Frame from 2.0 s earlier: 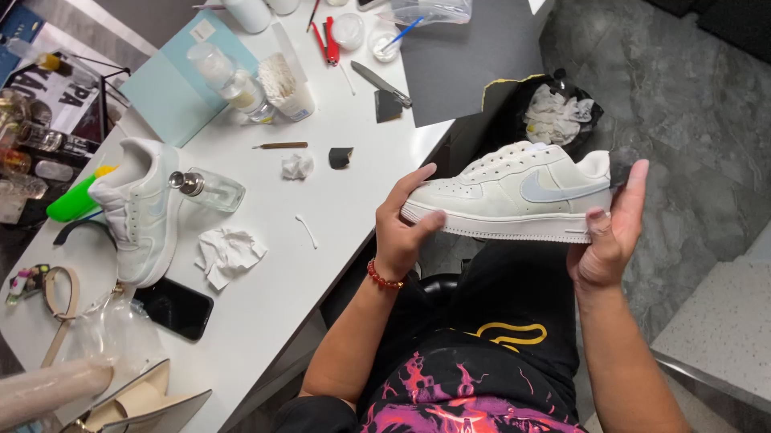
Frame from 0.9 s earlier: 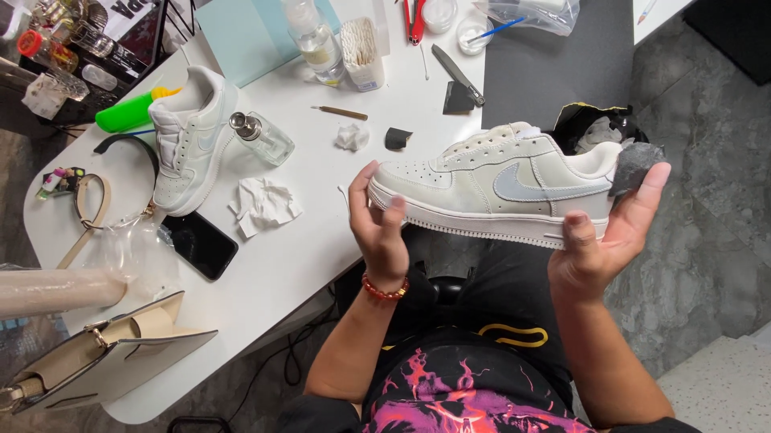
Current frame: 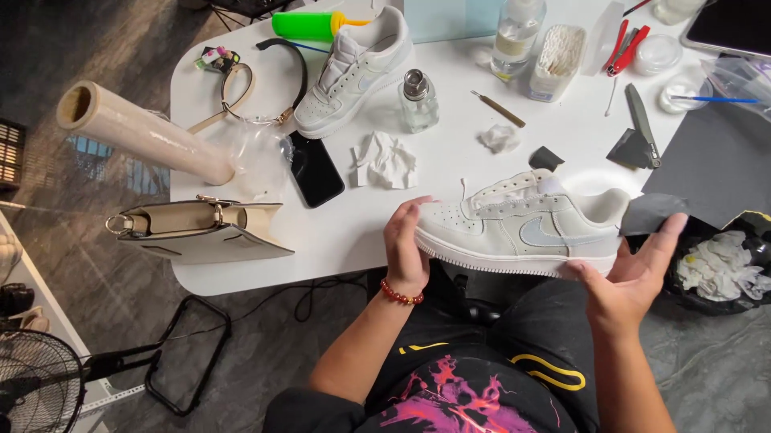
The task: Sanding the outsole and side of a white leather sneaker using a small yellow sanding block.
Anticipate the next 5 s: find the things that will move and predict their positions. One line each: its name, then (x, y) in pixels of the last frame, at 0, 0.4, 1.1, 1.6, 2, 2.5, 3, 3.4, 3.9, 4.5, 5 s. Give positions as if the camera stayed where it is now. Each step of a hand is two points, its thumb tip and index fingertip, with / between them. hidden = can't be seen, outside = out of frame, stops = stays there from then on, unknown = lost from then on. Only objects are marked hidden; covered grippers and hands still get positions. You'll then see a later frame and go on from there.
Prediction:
white sneaker with pale blue swoosh: (520, 229) (458, 246) (372, 235) (384, 210) stops
white sneaker with pale blue panels: (357, 75) (357, 75) (357, 75) (357, 75) (372, 52) (397, 41) (595, 332) (679, 380) (657, 363) (623, 343) (680, 341)
small yellow and gray sandpaper piece: (653, 214) (560, 207) (506, 180) (547, 179) (557, 188) (590, 204) (652, 296) (710, 366) (680, 355) (648, 343) (693, 344)
left hand: (414, 206)/(431, 199) (352, 253)/(387, 238) (299, 262)/(303, 249) (351, 138)/(294, 74) (351, 109)/(290, 57) (290, 72)/(243, 28) (547, 240)/(547, 193) (646, 329)/(669, 273) (655, 274)/(744, 261) (577, 256)/(586, 241) (601, 303)/(611, 280)
right hand: (572, 260)/(678, 217) (512, 262)/(584, 201) (475, 225)/(524, 171) (522, 211)/(561, 168) (530, 219)/(574, 177) (579, 225)/(608, 196) (663, 314)/(665, 290) (709, 374)/(736, 360) (640, 344)/(632, 343) (644, 348)/(647, 343) (669, 338)/(687, 338)

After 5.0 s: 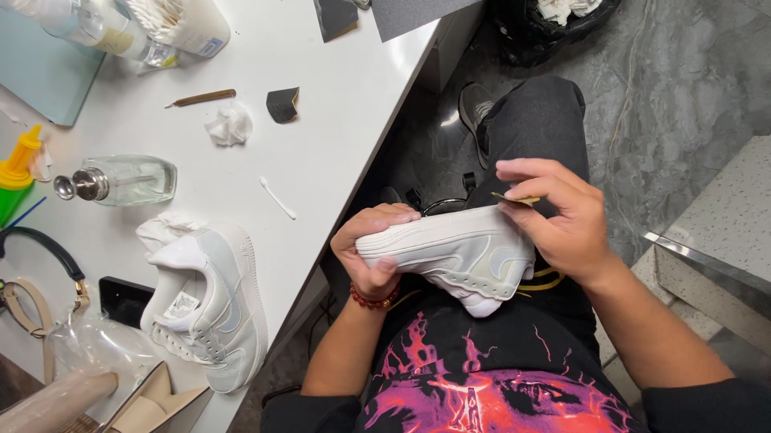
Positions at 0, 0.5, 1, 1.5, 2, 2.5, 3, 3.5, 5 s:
white sneaker with pale blue panels: (455, 253) (457, 250) (465, 246) (465, 253) (462, 255) (454, 252) (458, 250) (462, 243) (465, 231)
small yellow and gray sandpaper piece: (516, 198) (460, 197) (507, 186) (499, 193) (501, 194) (461, 216) (471, 217) (442, 232) (472, 235)
left hand: (393, 257)/(388, 224) (427, 251)/(421, 215) (435, 256)/(430, 206) (432, 218)/(430, 220) (392, 220)/(418, 186) (411, 226)/(436, 216) (413, 233)/(438, 222) (421, 226)/(442, 219) (430, 228)/(458, 222)
right hand: (495, 210)/(505, 199) (481, 215)/(470, 196) (528, 179)/(498, 184) (516, 187)/(492, 194) (520, 187)/(501, 191) (473, 239)/(472, 221) (480, 231)/(462, 216) (462, 245)/(452, 224) (485, 254)/(474, 233)

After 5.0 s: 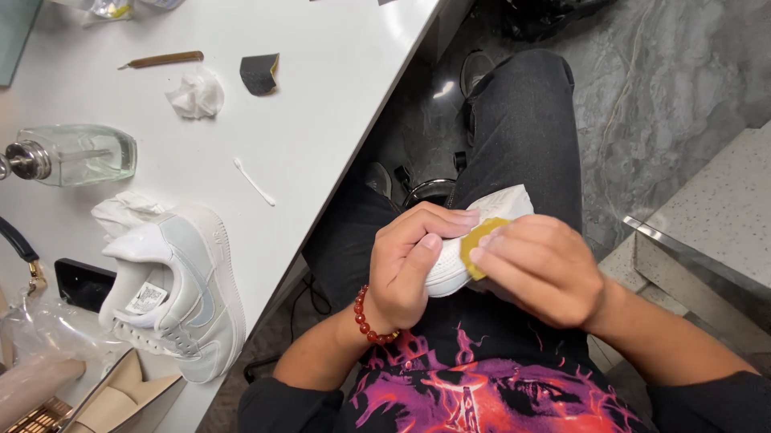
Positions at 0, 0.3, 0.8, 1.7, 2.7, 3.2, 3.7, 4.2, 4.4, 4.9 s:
white sneaker with pale blue panels: (472, 241) (462, 244) (465, 254) (470, 254) (485, 238) (484, 242) (482, 238) (484, 228) (477, 234) (475, 240)
small yellow and gray sandpaper piece: (479, 245) (475, 248) (484, 231) (485, 231) (486, 248) (494, 231) (514, 211) (459, 250) (468, 238) (467, 228)
left hand: (434, 238)/(464, 230) (433, 235)/(461, 231) (424, 238)/(454, 233) (422, 232)/(451, 230) (443, 232)/(465, 234) (441, 228)/(464, 229) (429, 235)/(453, 233) (430, 239)/(465, 213) (422, 235)/(461, 214) (421, 240)/(451, 222)
right hand: (492, 265)/(482, 244) (486, 271)/(476, 246) (489, 260)/(480, 243) (494, 262)/(482, 241) (498, 277)/(483, 256) (503, 268)/(490, 243) (521, 216)/(524, 208) (484, 267)/(471, 243) (487, 258)/(475, 237) (488, 245)/(480, 222)

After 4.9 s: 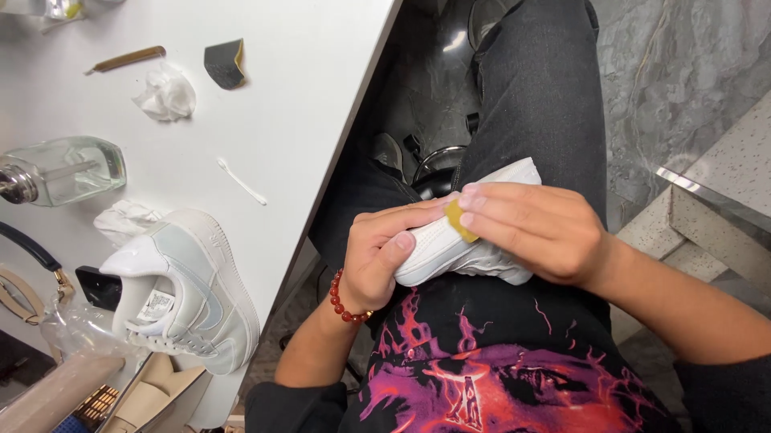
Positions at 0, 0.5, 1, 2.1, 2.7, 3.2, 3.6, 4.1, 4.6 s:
small yellow and gray sandpaper piece: (459, 219) (470, 219) (522, 181) (439, 241) (443, 245) (434, 266) (427, 279) (470, 227) (437, 241)
left hand: (408, 237)/(445, 210) (401, 245)/(438, 219) (396, 275)/(420, 241) (397, 261)/(416, 238) (401, 270)/(417, 246) (415, 281)/(421, 253) (418, 284)/(423, 254) (394, 264)/(407, 245) (392, 263)/(405, 246)
right hand: (484, 236)/(473, 212) (491, 238)/(475, 218) (540, 189)/(534, 178) (472, 251)/(456, 229) (473, 252)/(456, 230) (472, 264)/(450, 247) (466, 287)/(443, 263) (488, 253)/(471, 234) (472, 253)/(453, 232)

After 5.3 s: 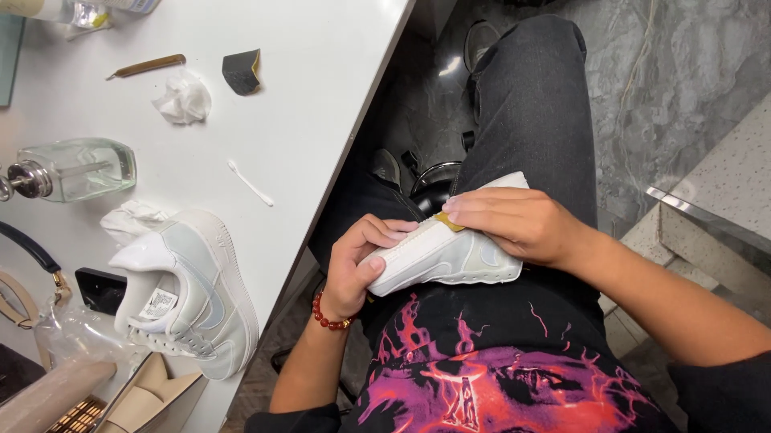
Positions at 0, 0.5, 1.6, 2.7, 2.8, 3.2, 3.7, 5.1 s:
white sneaker with pale blue panels: (451, 243) (456, 246) (405, 233) (282, 228) (302, 220) (309, 174) (286, 153) (284, 152)
small yellow and gray sandpaper piece: (449, 220) (486, 165) (593, 234) (356, 90) (377, 73) (342, 157) (284, 204) (385, 165)
left hand: (380, 258)/(395, 247) (418, 254)/(454, 218) (396, 376)/(333, 274) (278, 327)/(252, 281) (298, 310)/(283, 256) (286, 278)/(294, 226) (274, 267)/(292, 214) (325, 240)/(212, 221)
right hand: (481, 220)/(460, 209) (508, 168)/(495, 157) (616, 235)/(597, 231) (373, 81)/(354, 85) (392, 57)/(378, 60) (354, 145)/(340, 140) (296, 215)/(279, 208) (387, 145)/(359, 143)

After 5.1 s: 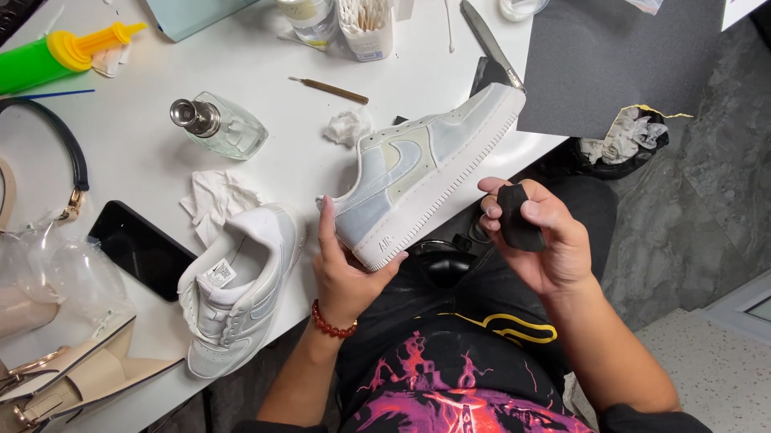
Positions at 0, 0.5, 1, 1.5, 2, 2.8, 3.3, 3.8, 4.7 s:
white sneaker with pale blue panels: (422, 173) (424, 174) (423, 175) (418, 180) (410, 198) (414, 196) (414, 196) (426, 195) (427, 194)
small yellow and gray sandpaper piece: (518, 218) (459, 201) (464, 186) (462, 187) (468, 190) (477, 195) (511, 162) (506, 164) (494, 175)
left hand: (403, 256)/(324, 198) (403, 246)/(333, 199) (410, 249)/(356, 211) (410, 254)/(350, 210) (410, 273)/(361, 241) (410, 308)/(379, 264) (406, 278)/(370, 248) (410, 272)/(369, 238) (407, 273)/(368, 230)
right hand: (532, 206)/(499, 195) (470, 219)/(478, 177) (466, 193)/(471, 166) (470, 207)/(450, 198) (455, 226)/(448, 212) (466, 228)/(461, 215) (515, 160)/(522, 160) (492, 186)/(499, 176) (491, 195)/(494, 181)

